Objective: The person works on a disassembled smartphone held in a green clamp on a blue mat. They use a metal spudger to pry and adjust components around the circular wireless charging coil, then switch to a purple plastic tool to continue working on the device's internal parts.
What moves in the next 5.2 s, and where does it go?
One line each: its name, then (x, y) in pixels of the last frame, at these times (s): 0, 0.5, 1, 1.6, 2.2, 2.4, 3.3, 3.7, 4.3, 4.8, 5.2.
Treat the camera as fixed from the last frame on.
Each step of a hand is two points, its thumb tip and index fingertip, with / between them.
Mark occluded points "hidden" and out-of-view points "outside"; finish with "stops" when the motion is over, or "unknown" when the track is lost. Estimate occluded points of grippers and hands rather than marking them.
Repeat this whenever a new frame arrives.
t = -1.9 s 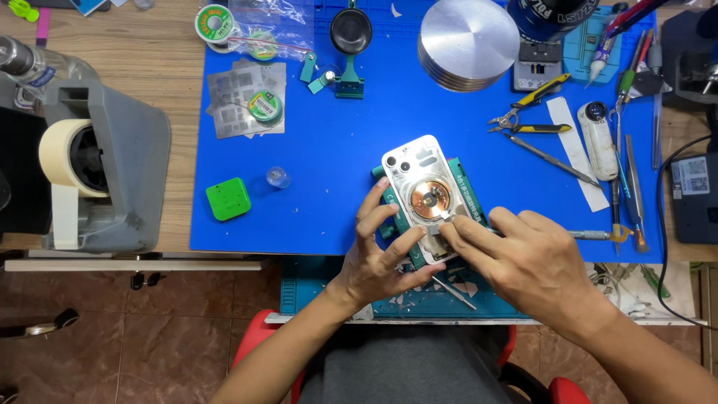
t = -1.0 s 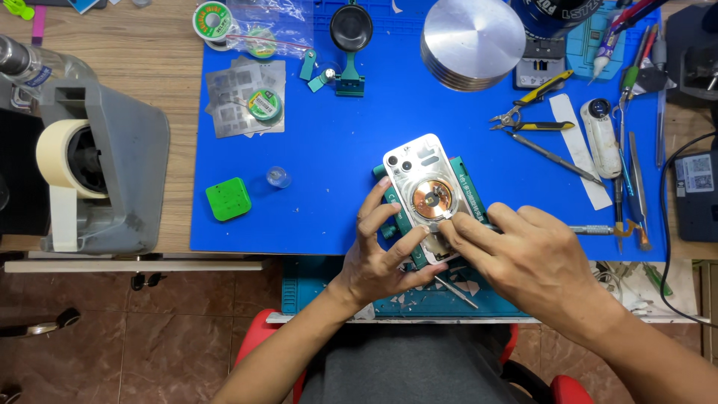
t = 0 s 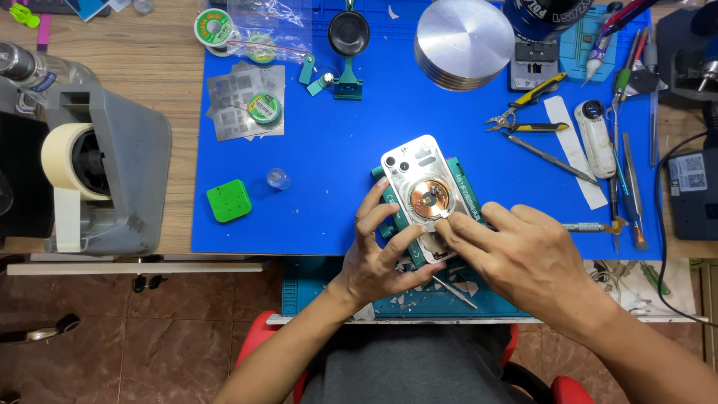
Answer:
metal spudger with flat blade: (533, 227) (533, 228) (528, 230) (607, 264) (616, 279) (616, 282) (507, 326) (481, 316) (500, 303) (529, 261) (532, 249)
left hand: (442, 264)/(419, 229) (444, 266)/(421, 231) (443, 264)/(416, 230) (436, 226)/(429, 215) (436, 224)/(426, 204) (408, 240)/(395, 237) (436, 278)/(382, 164) (433, 267)/(382, 165) (434, 268)/(380, 165) (444, 241)/(379, 155) (443, 236)/(378, 157)
right hand: (461, 232)/(447, 224) (462, 233)/(449, 223) (457, 233)/(446, 223) (548, 244)/(532, 237) (568, 262)/(553, 255) (561, 275)/(556, 253) (469, 286)/(461, 264) (446, 277)/(440, 256) (452, 272)/(447, 248) (476, 255)/(455, 237) (477, 248)/(453, 238)

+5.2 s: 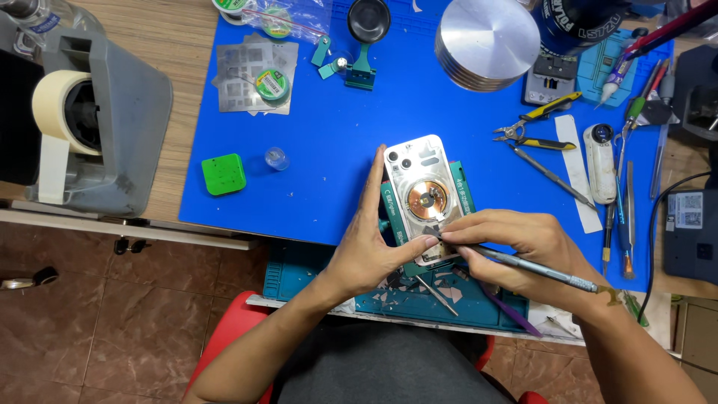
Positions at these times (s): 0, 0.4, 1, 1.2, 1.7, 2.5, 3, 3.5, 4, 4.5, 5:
metal spudger with flat blade: (521, 263) (518, 260) (507, 262) (507, 262) (504, 262) (501, 260) (499, 260) (499, 260) (498, 256) stops
left hand: (434, 238)/(380, 149) (434, 238)/(382, 147) (432, 235)/(381, 146) (432, 234)/(382, 146) (430, 234)/(380, 146) (425, 233)/(380, 146) (426, 233)/(382, 146) (424, 232)/(380, 145) (423, 230)/(381, 144) stops
right hand: (466, 254)/(444, 241) (460, 252)/(441, 240) (451, 250)/(434, 239) (450, 250)/(433, 240) (446, 251)/(431, 240) (444, 248)/(429, 238) (445, 247)/(429, 237) (447, 247)/(429, 236) (445, 244)/(428, 234) (442, 244)/(425, 232) (441, 241)/(425, 228)

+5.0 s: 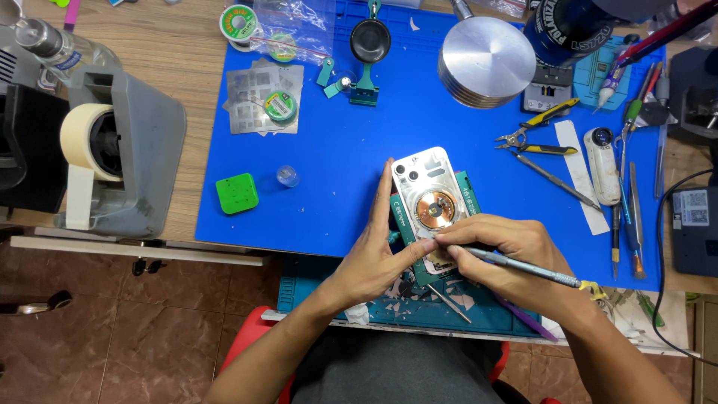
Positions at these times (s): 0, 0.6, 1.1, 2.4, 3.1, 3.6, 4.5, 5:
metal spudger with flat blade: (506, 261) (507, 265) (578, 291) (564, 335) (470, 314) (477, 310) (473, 312) (466, 311)
left hand: (433, 239)/(387, 160) (441, 243)/(392, 162) (418, 239)/(391, 218) (336, 205)/(340, 174) (420, 221)/(396, 157) stops
right hand: (453, 251)/(436, 239) (455, 247)/(437, 241) (516, 262)/(507, 245) (497, 308)/(505, 278) (431, 267)/(435, 253) (432, 265)/(434, 251) (432, 269)/(431, 255) (427, 269)/(426, 253)

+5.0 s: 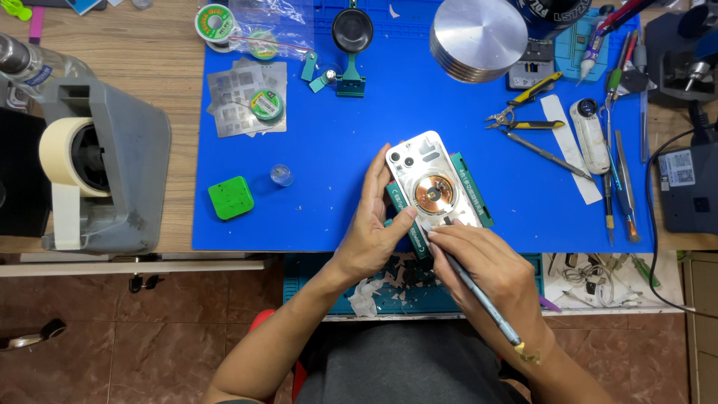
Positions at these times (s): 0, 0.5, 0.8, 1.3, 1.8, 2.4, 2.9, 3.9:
metal spudger with flat blade: (476, 291) (476, 287) (475, 283) (474, 283) (475, 287) (554, 307) (623, 309) (637, 314)
left hand: (416, 205)/(387, 145) (415, 205)/(387, 145) (411, 205)/(388, 146) (410, 204)/(386, 146) (411, 204)/(387, 146) (405, 210)/(375, 156) (421, 212)/(411, 219) (418, 214)/(433, 200)
right hand: (432, 253)/(429, 237) (431, 251)/(429, 233) (430, 247)/(428, 232) (428, 245)/(427, 230) (430, 245)/(428, 232) (500, 253)/(502, 239) (586, 248)/(586, 238) (599, 257)/(601, 249)

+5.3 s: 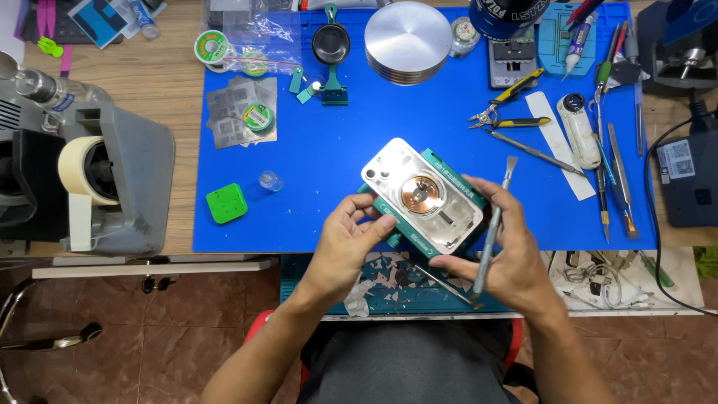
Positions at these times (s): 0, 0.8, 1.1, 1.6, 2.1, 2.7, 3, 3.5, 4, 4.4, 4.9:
metal spudger with flat blade: (494, 230) (647, 197) (545, 229) (529, 219) (521, 190) (516, 187) (510, 184) (506, 177) (504, 173) stops
left hand: (391, 219)/(385, 199) (387, 241)/(370, 234) (419, 236)/(419, 211) (418, 239)/(419, 218) (413, 231)/(416, 220) stops
right hand: (436, 270)/(475, 180) (636, 192)/(623, 184) (520, 225)/(474, 208) (480, 222)/(445, 214) (457, 216)/(436, 212) (463, 211)/(439, 218) (454, 211)/(431, 219) (454, 210)/(433, 217) (456, 208)/(435, 217) (458, 208)/(438, 215) (453, 202)/(434, 216)

